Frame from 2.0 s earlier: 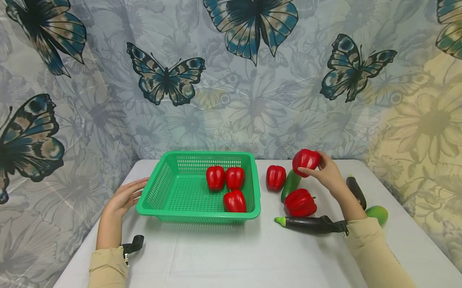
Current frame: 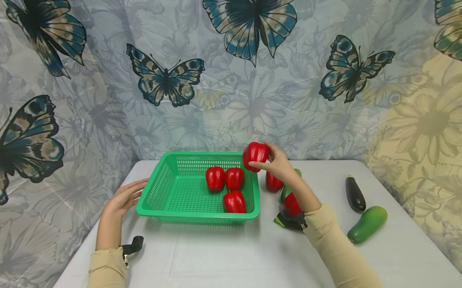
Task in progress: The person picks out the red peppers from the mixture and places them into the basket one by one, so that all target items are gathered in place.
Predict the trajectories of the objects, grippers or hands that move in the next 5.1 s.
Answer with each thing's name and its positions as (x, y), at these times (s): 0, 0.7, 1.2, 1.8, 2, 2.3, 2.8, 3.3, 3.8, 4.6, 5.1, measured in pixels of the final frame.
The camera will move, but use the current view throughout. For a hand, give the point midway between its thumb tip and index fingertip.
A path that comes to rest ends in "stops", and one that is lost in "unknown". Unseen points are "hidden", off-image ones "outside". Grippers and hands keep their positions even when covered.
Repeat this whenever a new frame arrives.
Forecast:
red bell pepper: (255, 156) (242, 161) (233, 162) (226, 166) (224, 168) (220, 171) (217, 177) (216, 182) (217, 185) (216, 186) (213, 190)
right hand: (265, 151) (251, 157) (240, 158) (232, 161) (229, 164) (225, 167) (223, 173) (221, 180) (220, 181) (220, 181) (217, 185)

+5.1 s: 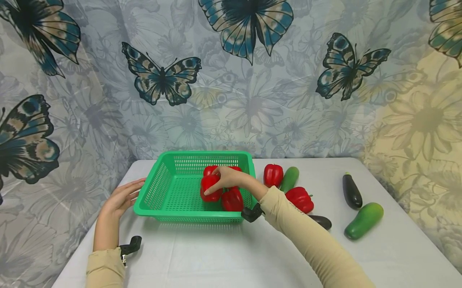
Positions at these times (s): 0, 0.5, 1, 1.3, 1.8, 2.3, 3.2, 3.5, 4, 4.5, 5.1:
red bell pepper: (211, 189) (210, 191) (209, 196) (210, 198) stops
right hand: (215, 184) (213, 187) (212, 192) (213, 195) (213, 196) (213, 196) (220, 185) (226, 182) (240, 176) (259, 178) (285, 182)

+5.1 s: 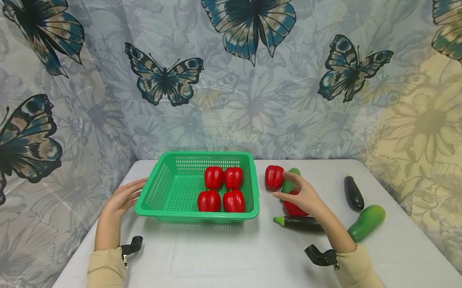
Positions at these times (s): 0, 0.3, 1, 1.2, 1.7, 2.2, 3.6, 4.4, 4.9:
red bell pepper: (297, 205) (297, 205) (299, 201) (300, 202) (303, 201) (303, 198) (278, 167) (256, 159) (243, 154)
right hand: (286, 183) (297, 188) (307, 197) (309, 197) (311, 197) (310, 194) (285, 162) (263, 153) (248, 149)

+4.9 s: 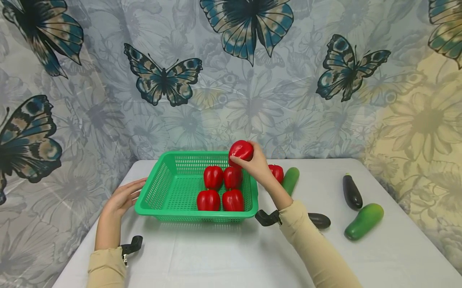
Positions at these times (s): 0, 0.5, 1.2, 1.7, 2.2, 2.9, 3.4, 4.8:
red bell pepper: (241, 154) (229, 149) (213, 154) (207, 161) (198, 168) (191, 180) (188, 186) (188, 195)
right hand: (247, 149) (234, 144) (217, 150) (210, 157) (201, 163) (194, 176) (193, 181) (193, 193)

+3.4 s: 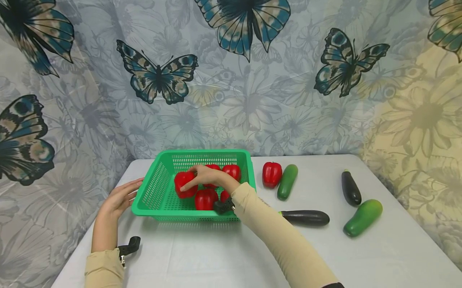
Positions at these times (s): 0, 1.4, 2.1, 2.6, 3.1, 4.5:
red bell pepper: (186, 185) (185, 194) (184, 198) stops
right hand: (190, 181) (190, 192) (189, 197) (189, 196) (190, 187) (222, 162)

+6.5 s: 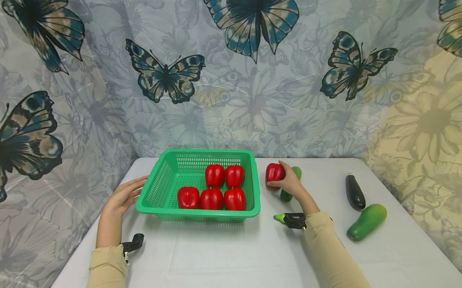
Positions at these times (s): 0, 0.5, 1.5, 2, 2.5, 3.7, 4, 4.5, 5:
red bell pepper: (275, 175) (274, 175) (269, 157) (261, 149) (249, 145) (215, 147) (210, 148) (202, 158) (197, 166)
right hand: (281, 172) (280, 172) (277, 153) (269, 144) (256, 141) (220, 142) (214, 145) (206, 156) (201, 163)

